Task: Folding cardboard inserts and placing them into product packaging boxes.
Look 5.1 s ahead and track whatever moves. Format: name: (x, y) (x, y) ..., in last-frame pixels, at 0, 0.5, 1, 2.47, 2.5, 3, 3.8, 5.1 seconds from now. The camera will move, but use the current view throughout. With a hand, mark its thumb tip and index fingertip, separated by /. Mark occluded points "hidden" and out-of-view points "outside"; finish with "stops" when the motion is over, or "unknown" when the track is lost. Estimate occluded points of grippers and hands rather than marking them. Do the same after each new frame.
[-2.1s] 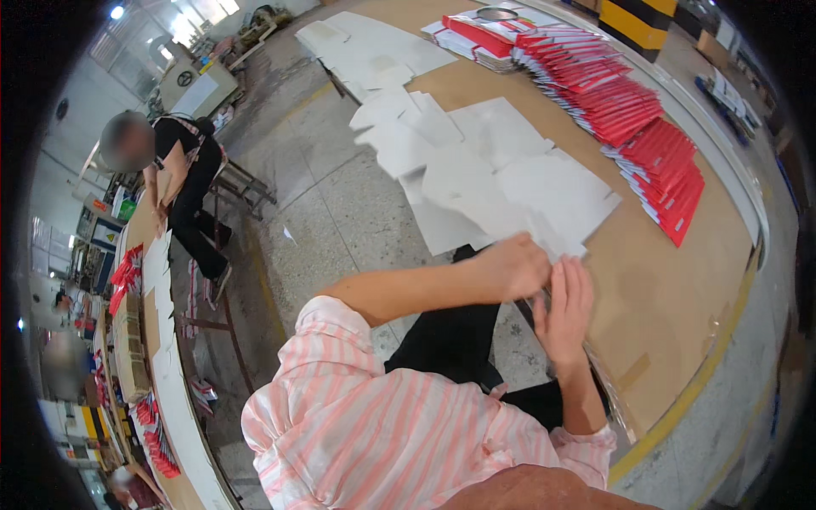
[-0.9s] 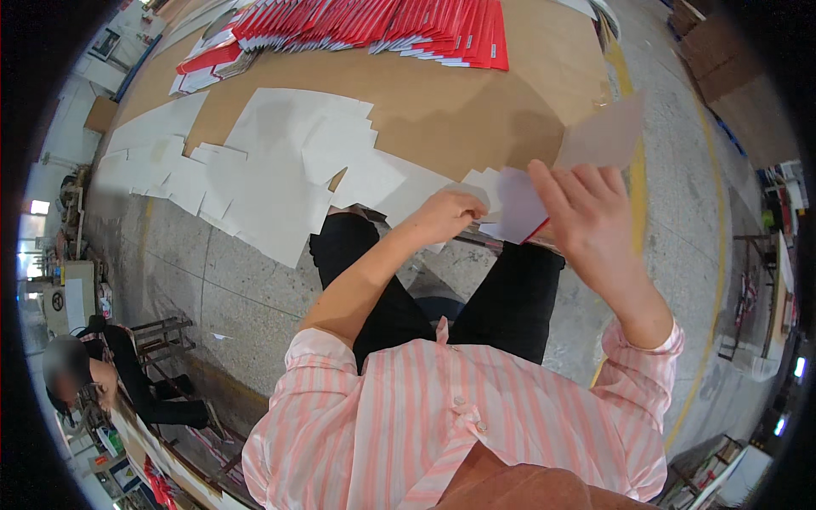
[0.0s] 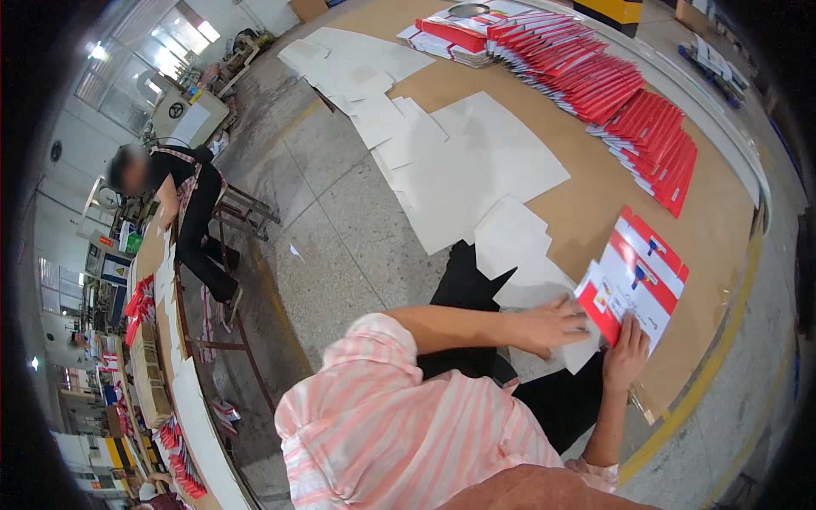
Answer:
red and white cardboard carton: (627, 283) (626, 289) (646, 307) (650, 301) (651, 303) (653, 299) (657, 301) (685, 182)
left hand: (568, 352)/(588, 335) (577, 277)/(585, 252) (526, 243)/(529, 230) (554, 306)/(573, 297) (553, 308)/(572, 298) (572, 313)/(586, 283) (588, 290)/(602, 274) (422, 248)/(443, 219)
right hand: (616, 344)/(633, 314) (620, 346)/(633, 318) (628, 359)/(641, 331) (604, 355)/(624, 335) (604, 356)/(624, 336) (599, 351)/(624, 330) (600, 351)/(624, 334) (674, 185)/(681, 186)

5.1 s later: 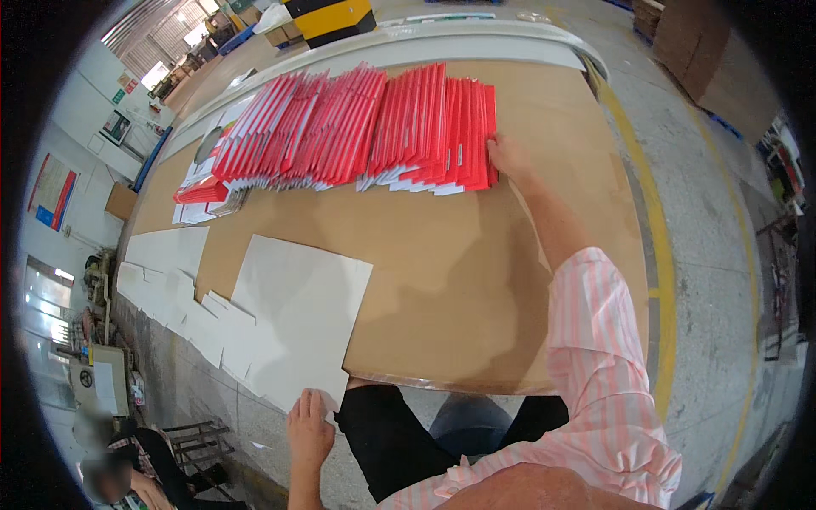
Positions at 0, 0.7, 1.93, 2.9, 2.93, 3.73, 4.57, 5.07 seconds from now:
red and white cardboard carton: (487, 138) (501, 163) hidden hidden hidden hidden hidden hidden
red and white cardboard carton: (293, 319) (477, 377) (549, 382) (496, 360) (501, 360) (533, 359) (521, 363) (526, 355)
left hand: (316, 427)/(306, 395) (437, 468)/(444, 416) (513, 376)/(521, 363) (441, 374)/(425, 350) (434, 381)/(416, 355) (368, 361)/(388, 368) (450, 388)/(459, 367) (470, 381)/(455, 347)
right hand: (481, 146)/(490, 137) (536, 400)/(534, 393) (567, 381)/(610, 341) (548, 361)/(532, 338) (550, 361)/(535, 337) (572, 365)/(561, 340) (537, 385)/(538, 352) (529, 387)/(534, 352)

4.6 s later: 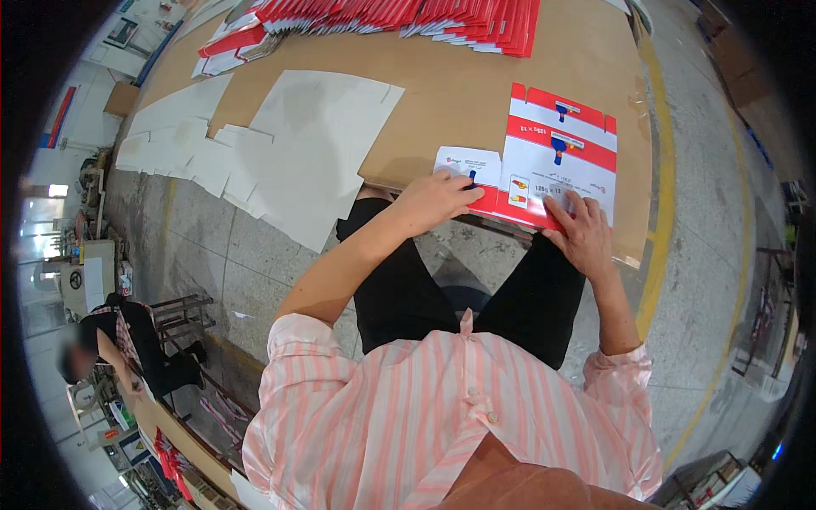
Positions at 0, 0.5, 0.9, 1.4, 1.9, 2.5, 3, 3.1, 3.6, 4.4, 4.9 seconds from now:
red and white cardboard carton: (548, 166) (554, 158) (561, 156) (566, 133) (540, 35) (522, 14) hidden hidden hidden hidden hidden
red and white cardboard carton: (309, 147) (309, 147) (309, 147) (309, 147) (309, 147) (348, 105) (543, 193) (553, 195) (590, 180) (585, 165) (515, 140)
left hand: (464, 212)/(477, 192) (484, 212)/(476, 174) (481, 182)/(491, 160) (393, 212)/(389, 176) (333, 247)/(328, 204) (354, 211)/(358, 197) (427, 221)/(446, 189) (437, 222)/(456, 198) (493, 206)/(487, 202) (521, 214)/(526, 208) (471, 247)/(477, 225)
right hand: (547, 231)/(552, 200) (539, 232)/(549, 199) (536, 240)/(545, 211) (611, 226)/(611, 205) (579, 54)/(581, 47) (503, 177)/(496, 156) (611, 265)/(613, 254) (625, 269)/(628, 256) (649, 235)/(650, 218) (566, 201)/(602, 161) (539, 200)/(536, 166)

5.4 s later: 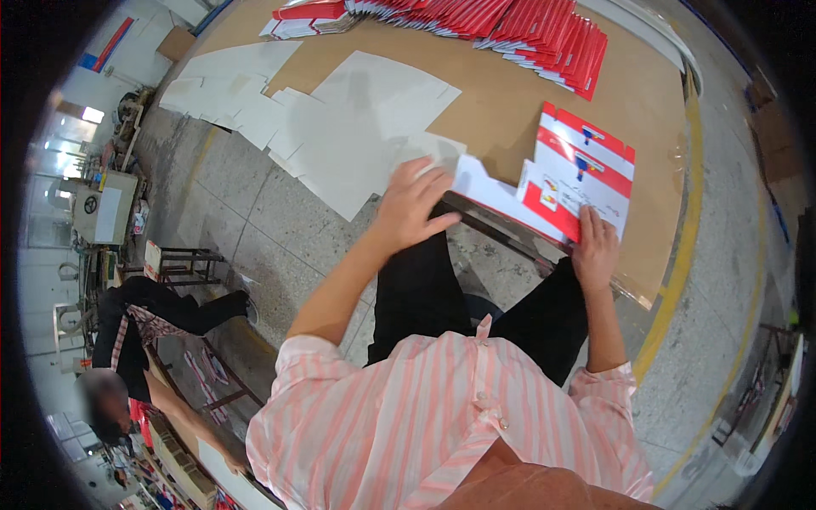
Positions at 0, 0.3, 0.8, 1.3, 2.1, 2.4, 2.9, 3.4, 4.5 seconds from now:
red and white cardboard carton: (571, 185) (585, 197) (593, 201) (596, 198) (591, 195) (596, 194) (618, 192) (623, 85) (599, 64)
red and white cardboard carton: (360, 121) (360, 121) (360, 121) (360, 121) (360, 121) (360, 121) (360, 121) (360, 121) (553, 203)
left hand: (454, 212)/(453, 178) (438, 183)/(436, 169) (425, 162)/(439, 169) (490, 221)/(508, 199) (522, 226)/(520, 189) (526, 206)/(536, 183) (453, 215)/(463, 185) (363, 228)/(370, 186) (471, 252)/(492, 202)
right hand: (587, 238)/(587, 208) (601, 250)/(603, 221) (600, 255)/(606, 225) (573, 252)/(588, 225) (564, 254)/(584, 224) (568, 250)/(587, 221) (602, 286)/(602, 268) (657, 131)/(657, 124) (607, 277)/(609, 263)

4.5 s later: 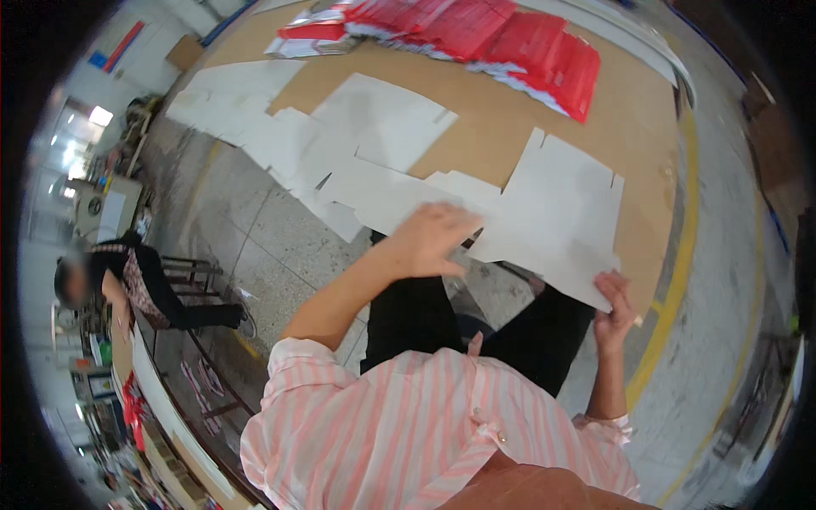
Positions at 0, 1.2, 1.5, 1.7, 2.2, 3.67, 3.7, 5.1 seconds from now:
red and white cardboard carton: (542, 223) (601, 223) (603, 234) (618, 244) (584, 214) (592, 227) (593, 226) (597, 217)
left hand: (461, 271)/(482, 222) (564, 252)/(566, 241) (528, 228)/(531, 220) (537, 237)/(542, 231) (537, 287)/(550, 273) (450, 196)/(439, 187) (450, 198)/(436, 193) (524, 246)/(536, 220)
right hand: (596, 294)/(598, 280) (626, 282)/(646, 254) (635, 298)/(663, 290) (661, 315)/(677, 308) (584, 270)/(586, 239) (598, 282)/(601, 251) (598, 283)/(602, 252) unknown

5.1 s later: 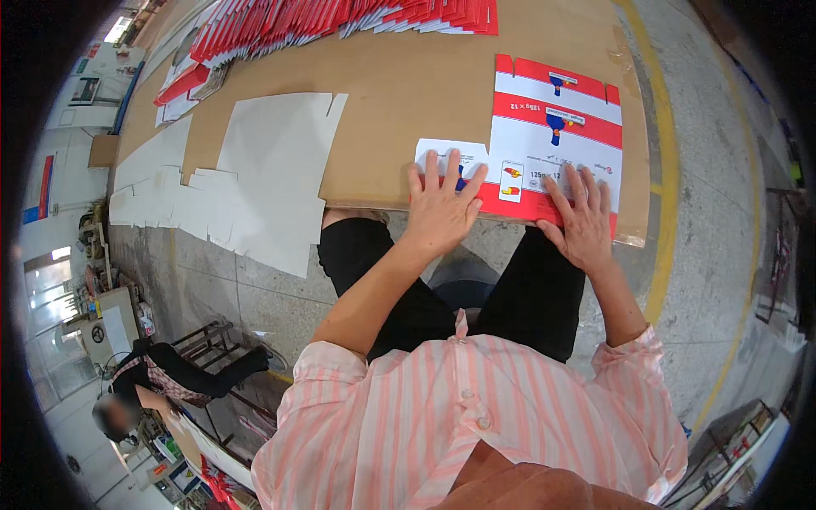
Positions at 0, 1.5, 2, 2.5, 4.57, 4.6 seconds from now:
red and white cardboard carton: (546, 147) outside outside hidden hidden hidden
red and white cardboard carton: (268, 172) (271, 170) (434, 157) (555, 166) (540, 145) (541, 144)
left hand: (478, 199)/(479, 166) (278, 275)/(272, 255) (451, 276)/(452, 242) (448, 183)/(440, 182) (450, 171)/(433, 142) (432, 173)/(412, 148)

